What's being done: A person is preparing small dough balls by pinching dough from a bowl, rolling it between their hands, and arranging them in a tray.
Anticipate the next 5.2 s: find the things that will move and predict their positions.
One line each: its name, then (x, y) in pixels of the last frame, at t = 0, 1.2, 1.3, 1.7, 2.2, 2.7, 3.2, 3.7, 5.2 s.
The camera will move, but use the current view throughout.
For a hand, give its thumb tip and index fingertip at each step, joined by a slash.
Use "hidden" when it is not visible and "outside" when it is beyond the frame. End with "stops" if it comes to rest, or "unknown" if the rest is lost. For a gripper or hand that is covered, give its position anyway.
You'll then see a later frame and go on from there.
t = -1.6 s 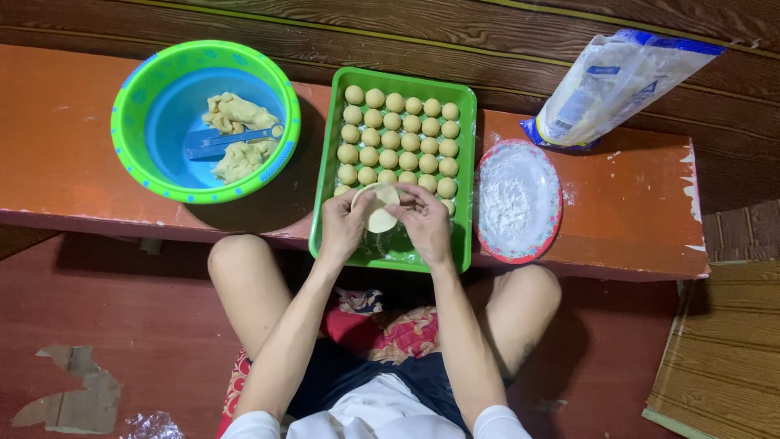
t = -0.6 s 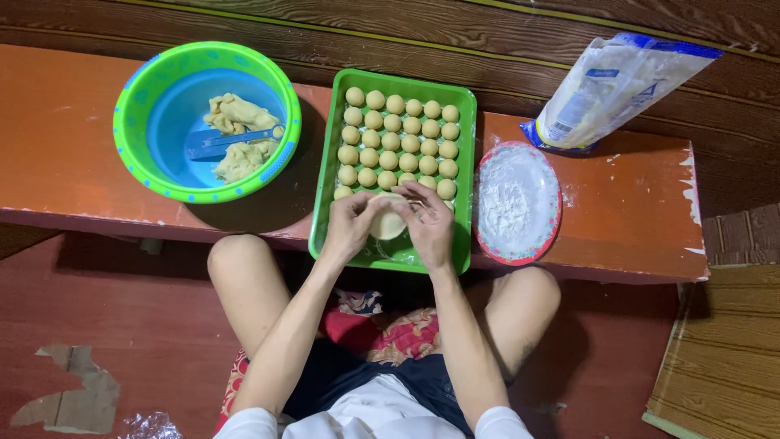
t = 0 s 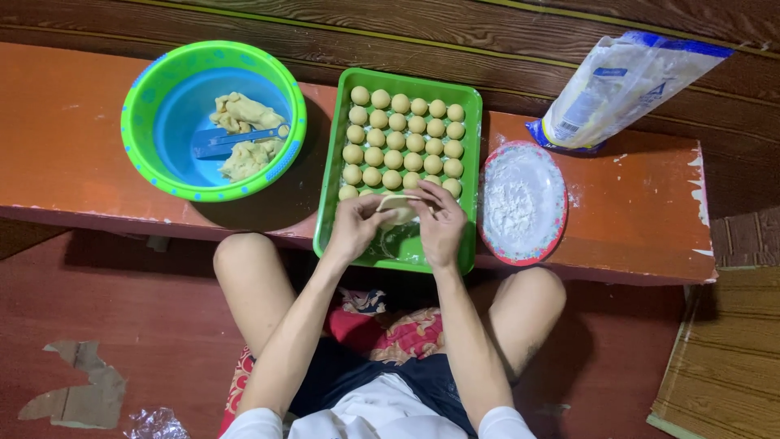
left hand: (391, 207)/(395, 200) (389, 205)/(394, 195) (396, 209)/(399, 198) (381, 201)/(384, 197) (380, 200)/(388, 190) (390, 205)/(395, 199) (399, 213)/(395, 199) (384, 200)/(389, 200) (383, 207)/(384, 187)
right hand: (406, 199)/(417, 176) (404, 200)/(417, 179) (402, 202)/(411, 180) (396, 205)/(410, 176) (389, 212)/(403, 183) (397, 204)/(403, 184) (404, 204)/(403, 191) (393, 208)/(400, 192) (396, 207)/(403, 200)

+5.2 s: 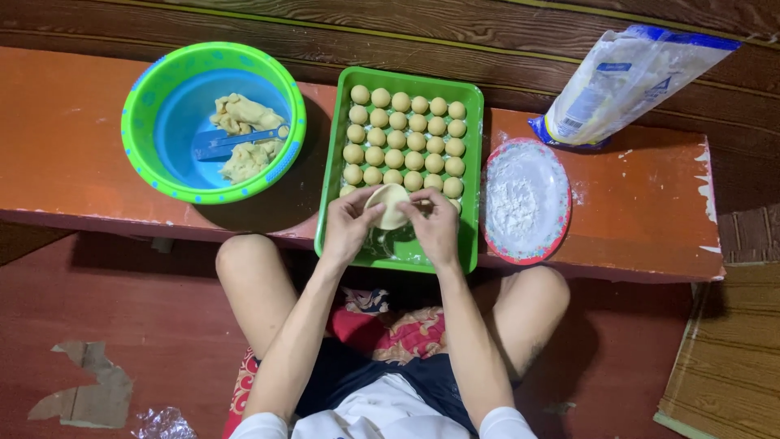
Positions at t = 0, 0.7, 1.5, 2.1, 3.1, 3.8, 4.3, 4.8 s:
left hand: (384, 209)/(384, 189) (385, 202)/(383, 200) (383, 202)/(386, 192) (382, 204)/(385, 199) (376, 194)/(376, 188) (389, 203)/(387, 193) (374, 194)/(379, 193) (341, 169)/(376, 163)
right hand: (396, 209)/(404, 201) (397, 210)/(400, 195) (402, 203)/(405, 199) (397, 207)/(405, 192) (400, 210)/(403, 201) (404, 201)/(407, 192) (405, 203)/(405, 194) (407, 171)/(401, 171)

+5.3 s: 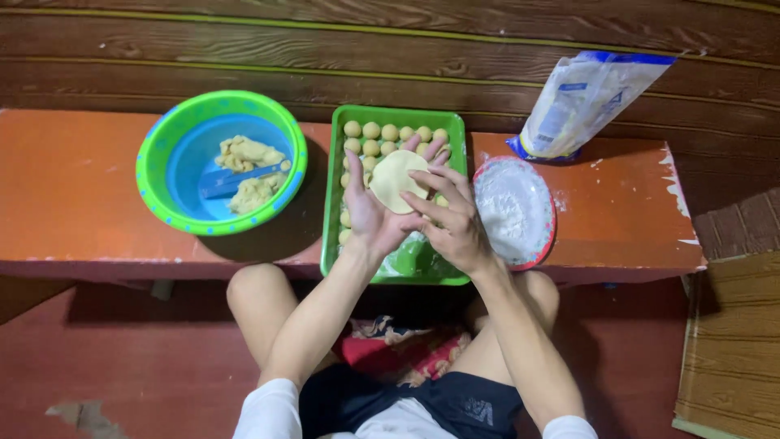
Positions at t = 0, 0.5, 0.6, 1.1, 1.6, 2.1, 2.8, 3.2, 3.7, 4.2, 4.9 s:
small piece of pale dough: (400, 180) (402, 182) (395, 191) (395, 201) (390, 203) (396, 208) (418, 228) (419, 229) (418, 230) (423, 239) (391, 209)
left hand: (341, 146)/(414, 134) (349, 152)/(422, 146) (344, 156)/(414, 145) (340, 164)/(409, 146) (323, 177)/(390, 146) (339, 180)/(401, 153) (365, 173)/(448, 184) (377, 177)/(455, 188) (385, 185)/(450, 197) (391, 191)/(455, 205) (331, 201)/(385, 158)
right hand: (400, 219)/(400, 192) (402, 217)/(401, 205) (398, 220)/(396, 211) (393, 215)/(412, 193) (403, 222)/(426, 191) (412, 219)/(424, 186) (425, 231)/(427, 178) (433, 219)/(418, 198) (423, 226)/(408, 194) (420, 232)/(406, 217) (373, 224)/(398, 229)

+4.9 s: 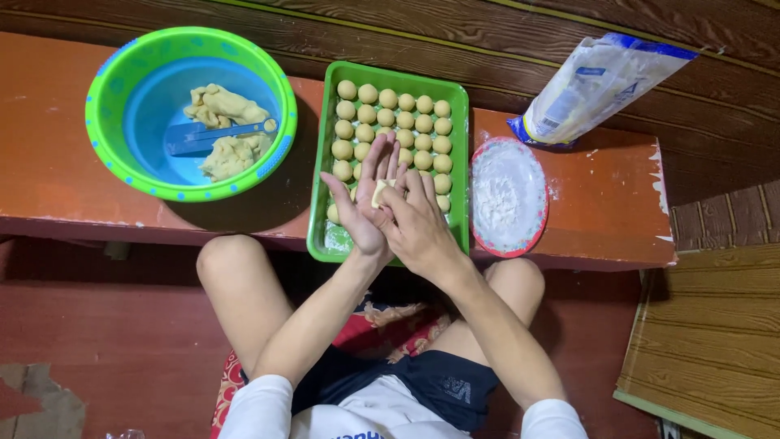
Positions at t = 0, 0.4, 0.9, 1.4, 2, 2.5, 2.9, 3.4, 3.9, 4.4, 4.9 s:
small piece of pale dough: (385, 194) (390, 200) (393, 208) (397, 208) (387, 198) (392, 196) (401, 206) (387, 201) (392, 200) (386, 201) (393, 206)
left hand: (316, 178)/(382, 131) (314, 169)/(391, 126) (324, 148)/(415, 134) (333, 156)/(420, 131) (335, 150)/(400, 124) (336, 153)/(408, 133) (337, 161)/(422, 142) (340, 147)/(415, 151) (319, 181)/(386, 134) (305, 197)/(380, 122) (332, 190)/(386, 128)
right hand: (364, 210)/(391, 216) (374, 199)/(406, 189) (401, 231)/(398, 213) (394, 203)/(421, 178) (395, 206)/(394, 191) (386, 214)/(397, 193) (397, 205)/(419, 177) (386, 213)/(386, 194) (379, 211)/(387, 194) (385, 202)/(403, 214) (380, 206)/(409, 193)

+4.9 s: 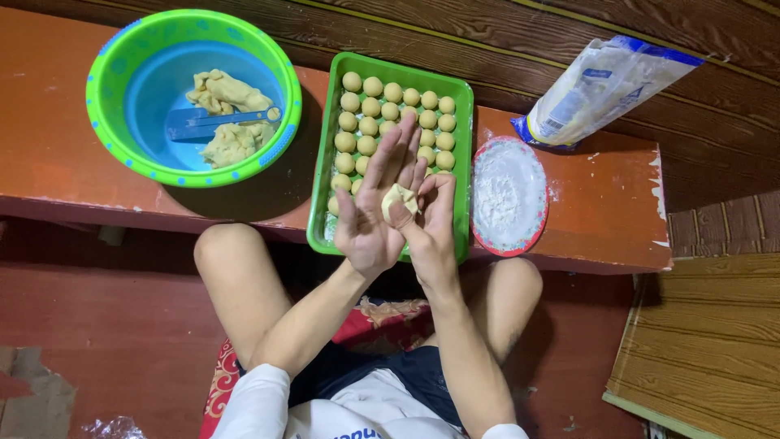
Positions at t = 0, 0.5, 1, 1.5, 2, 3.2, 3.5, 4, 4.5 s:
left hand: (337, 186)/(394, 124) (385, 165)/(383, 124) (337, 147)/(422, 133) (392, 163)/(451, 153) (386, 155)/(412, 127) (345, 149)/(430, 137) (329, 156)/(423, 130) (353, 138)/(438, 151) (360, 155)/(434, 141)
right hand: (385, 203)/(414, 191) (382, 209)/(396, 180) (388, 231)/(393, 197) (399, 204)/(437, 182) (395, 202)/(401, 176) (384, 221)/(394, 191) (379, 214)/(394, 184) (384, 222)/(386, 187) (387, 213)/(415, 180)

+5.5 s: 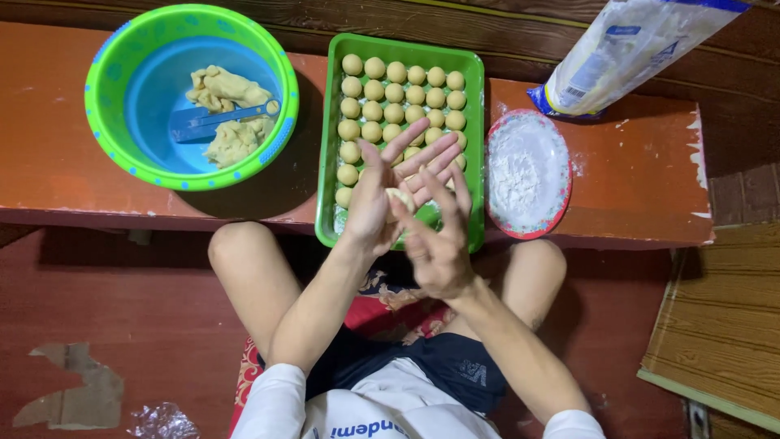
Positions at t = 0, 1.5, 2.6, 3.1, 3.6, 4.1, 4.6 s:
small piece of pale dough: (400, 201) hidden hidden hidden (387, 243) hidden hidden
left hand: (355, 141)/(423, 121) (376, 191)/(415, 137) (303, 177)/(380, 127) (291, 223)/(358, 138) (290, 175)/(368, 113) (332, 173)/(395, 132) (292, 188)/(372, 170)
right hand: (408, 234)/(396, 197) (402, 236)/(415, 148) (332, 275)/(328, 186) (336, 243)/(335, 152) (368, 250)/(367, 161) (343, 246)/(354, 148) (315, 289)/(320, 199)

